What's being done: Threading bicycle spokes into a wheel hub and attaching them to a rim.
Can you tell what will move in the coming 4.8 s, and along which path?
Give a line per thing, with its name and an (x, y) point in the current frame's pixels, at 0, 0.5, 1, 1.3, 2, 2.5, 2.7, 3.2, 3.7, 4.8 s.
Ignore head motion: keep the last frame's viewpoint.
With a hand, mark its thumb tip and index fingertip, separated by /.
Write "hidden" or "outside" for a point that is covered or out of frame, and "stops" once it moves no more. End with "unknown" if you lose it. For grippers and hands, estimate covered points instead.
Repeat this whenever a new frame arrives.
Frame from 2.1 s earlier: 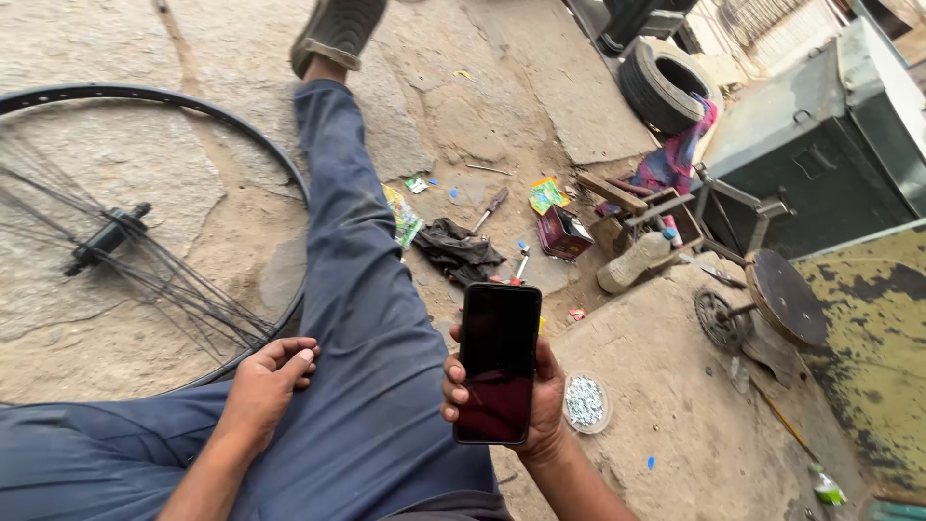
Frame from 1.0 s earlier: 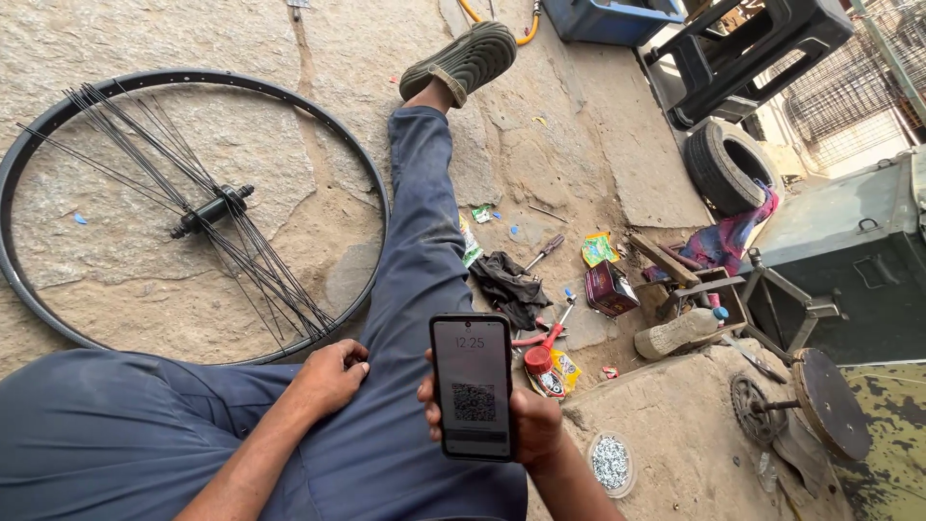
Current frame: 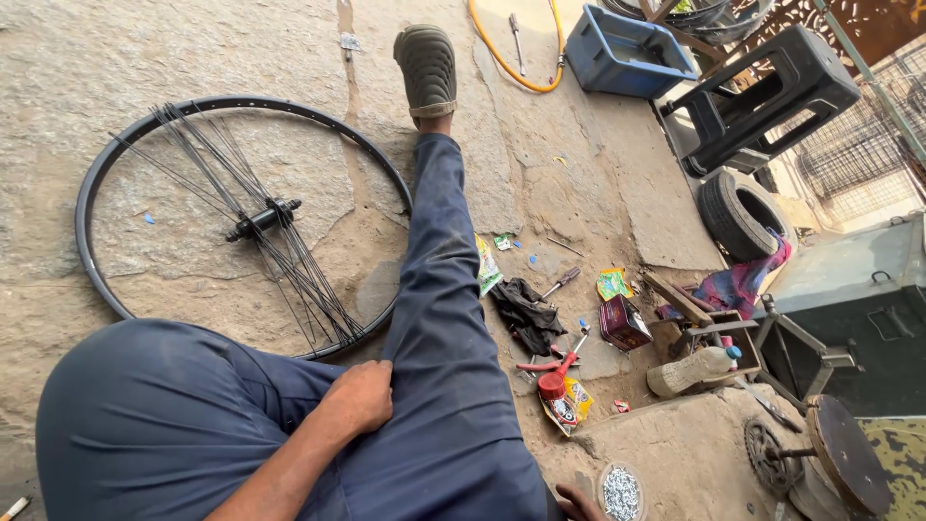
wheel hub with black spokes: (263, 220) (263, 220) (258, 229) (252, 217) (246, 205) (252, 203) (253, 205) (258, 202) (251, 197) (253, 204)
left hand: (386, 390)/(382, 378) (361, 385)/(360, 365) (284, 325)/(279, 318) (251, 277)/(256, 269) (251, 240)/(248, 240) (252, 242)/(251, 242) (250, 240)/(250, 239) (271, 241)/(265, 236) (283, 238)/(280, 240) (281, 246)/(280, 245)
right hand: (568, 505)/(558, 484) (568, 464)/(552, 429) (296, 328)/(331, 289) (308, 296)/(312, 291) (285, 267)/(306, 253) (295, 218)/(283, 197) (305, 233)/(306, 235) (284, 256)/(288, 260) (283, 248)/(289, 251) (334, 224)/(336, 223)

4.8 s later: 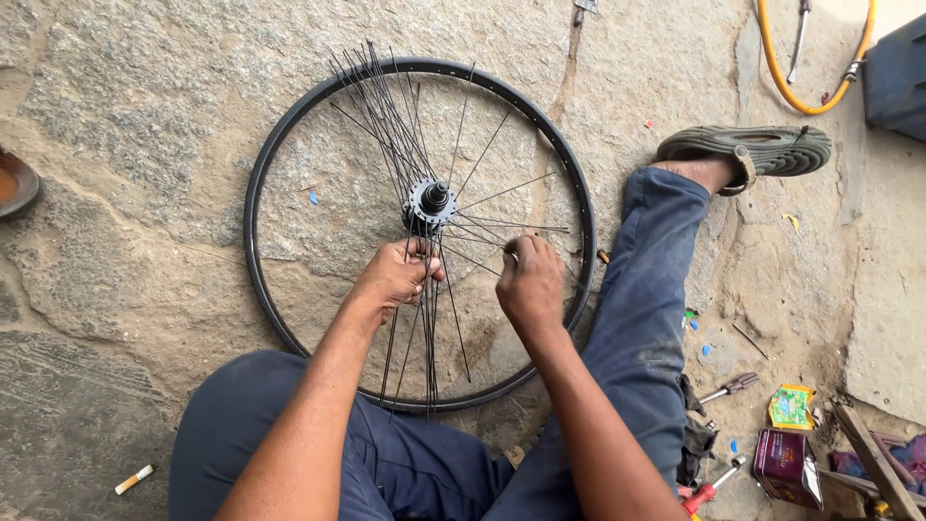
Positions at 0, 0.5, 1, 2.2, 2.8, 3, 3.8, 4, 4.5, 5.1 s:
black bicycle rim: (420, 233) (420, 233) (420, 233) (420, 238) (440, 213) (413, 195) (474, 379) stops
wheel hub with black spokes: (428, 205) (436, 204) (429, 206) (446, 228) (441, 220) (434, 215) (425, 213) stops
left hand: (440, 261)/(438, 258) (443, 267)/(440, 265) (401, 264)/(389, 233) (443, 354)/(471, 294) (489, 327)/(505, 299) (483, 322)/(500, 293) (477, 322)/(490, 285) (476, 322)/(491, 287) (478, 324)/(490, 299) (475, 321)/(488, 301)
right hand: (507, 255)/(509, 254) (428, 329)/(473, 288) (488, 293)/(475, 283) (563, 323)/(598, 324) (622, 284)/(613, 304) (654, 284)/(635, 308) (711, 325)/(684, 340) (724, 331)/(695, 341) stops

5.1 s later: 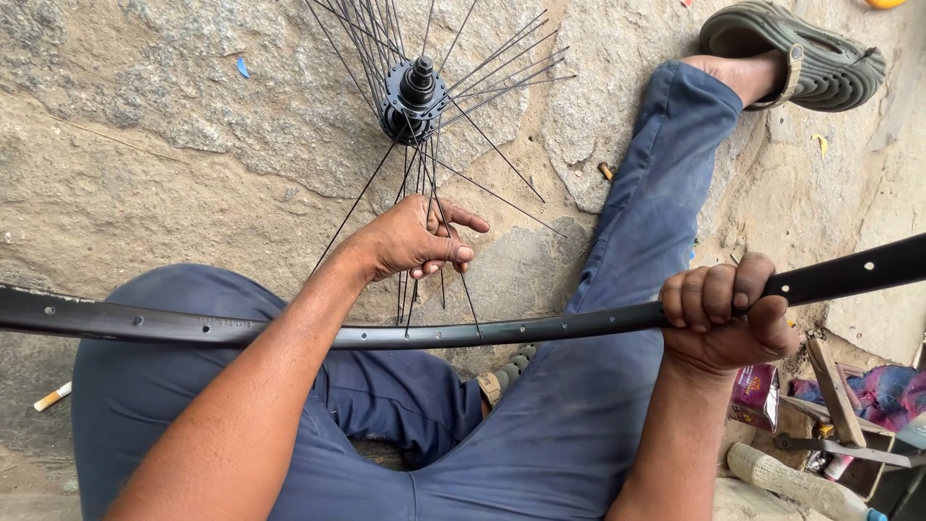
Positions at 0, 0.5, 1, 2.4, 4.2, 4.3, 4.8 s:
black bicycle rim: (463, 334) (456, 337) (440, 340) (385, 342) (470, 310) (470, 312) (460, 341)
right hand: (787, 308)/(741, 311) (790, 295)/(741, 305) (801, 314)/(757, 321) (787, 306)/(766, 324) (904, 308)/(888, 314) (805, 305)/(767, 302) (717, 290)/(679, 324)

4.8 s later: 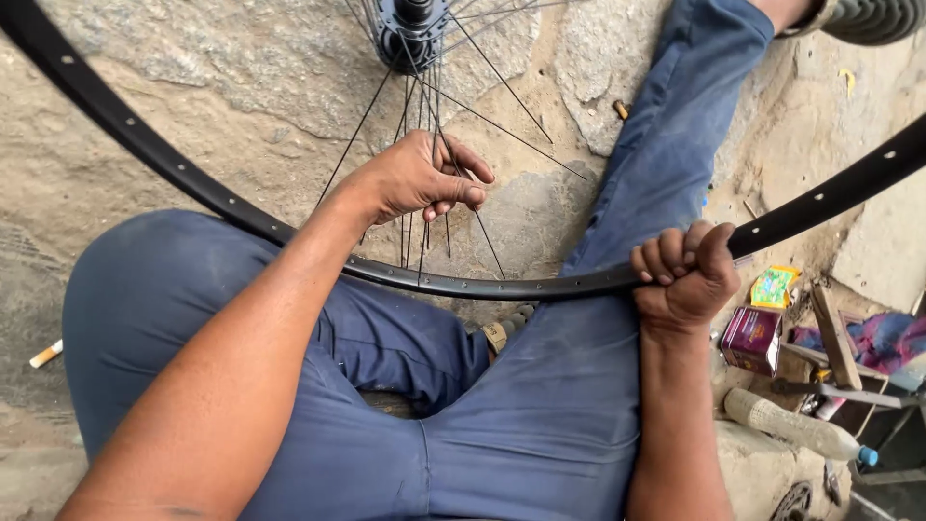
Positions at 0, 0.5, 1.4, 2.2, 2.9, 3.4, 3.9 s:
black bicycle rim: (463, 288) (461, 283) (446, 282) (450, 286) (417, 278) (426, 268) (430, 269)
left hand: (482, 197)/(485, 180) (481, 192)/(483, 180) (480, 199)/(478, 189) (478, 197)/(477, 192) (478, 197)/(481, 197) stops
right hand: (736, 231)/(691, 267) (774, 249)/(713, 280) (753, 195)/(699, 237) (753, 142)/(705, 200) (642, 91)/(639, 144) (701, 142)/(672, 196) (697, 149)/(668, 201)

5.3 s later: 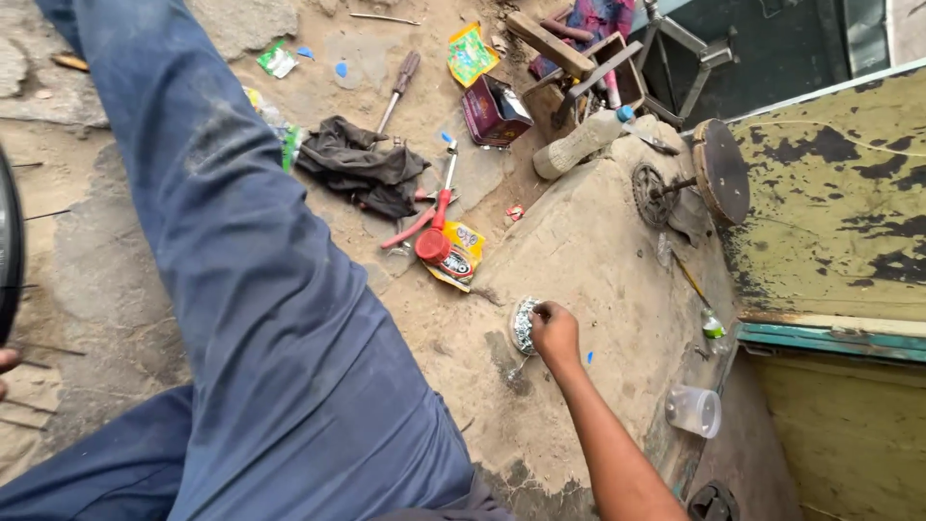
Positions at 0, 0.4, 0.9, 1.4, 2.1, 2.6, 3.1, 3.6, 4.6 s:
small silver spoke nipple: hidden hidden (294, 242) (130, 274) (98, 288) (118, 283) (98, 280) (106, 283) (98, 286)
small silver spoke nipple: hidden hidden hidden hidden hidden hidden (84, 401) (79, 397) (65, 412)
right hand: (530, 316)/(535, 312) (574, 312)/(572, 306) (309, 249)/(292, 231) (129, 267)/(127, 264) (106, 291)/(111, 278) (108, 263)/(111, 272) (88, 396)/(82, 392) (79, 400)/(73, 393) (71, 410)/(85, 393)

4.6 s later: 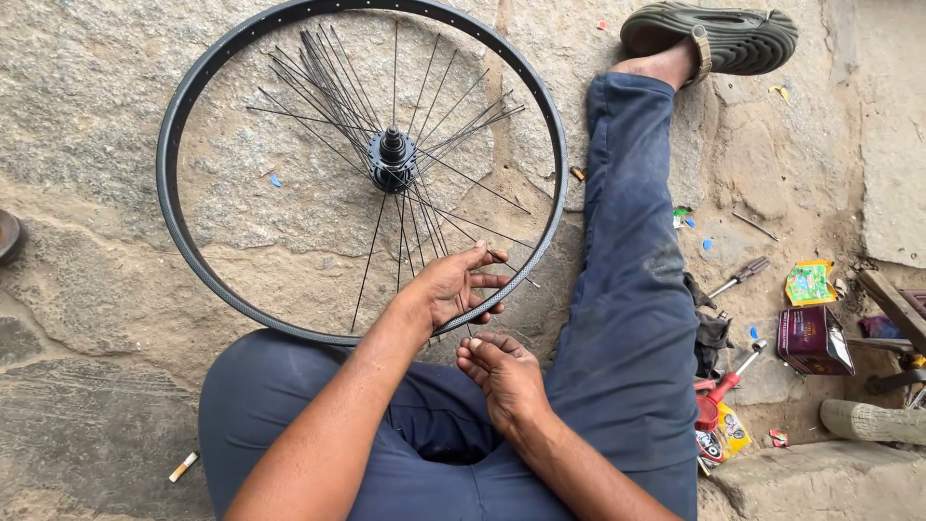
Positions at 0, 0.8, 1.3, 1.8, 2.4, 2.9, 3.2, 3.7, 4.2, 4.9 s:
black bicycle rim: (362, 171) (363, 174) (362, 173) (360, 174) (357, 173) (356, 175) (355, 174) (348, 183) (337, 180) (335, 177)
small silver spoke nipple: (535, 285) (536, 285) (536, 286) (535, 285) (533, 284) (532, 284) (534, 285) (531, 299) (526, 297) (512, 301)
small silver spoke nipple: (470, 340) (470, 337) (471, 338) (470, 337) (473, 336) (472, 337) (472, 336) (470, 347) (464, 343) (447, 345)
left hand: (478, 241)/(504, 261) (479, 241)/(504, 263) (479, 241)/(504, 263) (478, 242)/(504, 264) (479, 241)/(504, 263) (479, 241)/(503, 262) (479, 240)/(504, 263) (476, 248)/(498, 268) (471, 249)/(494, 271) (461, 250)/(483, 272)
right hand: (477, 342)/(481, 337) (475, 337)/(476, 334) (475, 339)/(477, 334) (476, 340)/(478, 336) (482, 328)/(473, 336) (480, 328)/(474, 337) (502, 317)/(492, 329) (673, 364)/(675, 343) (689, 377)/(686, 356) (639, 280)/(641, 258)

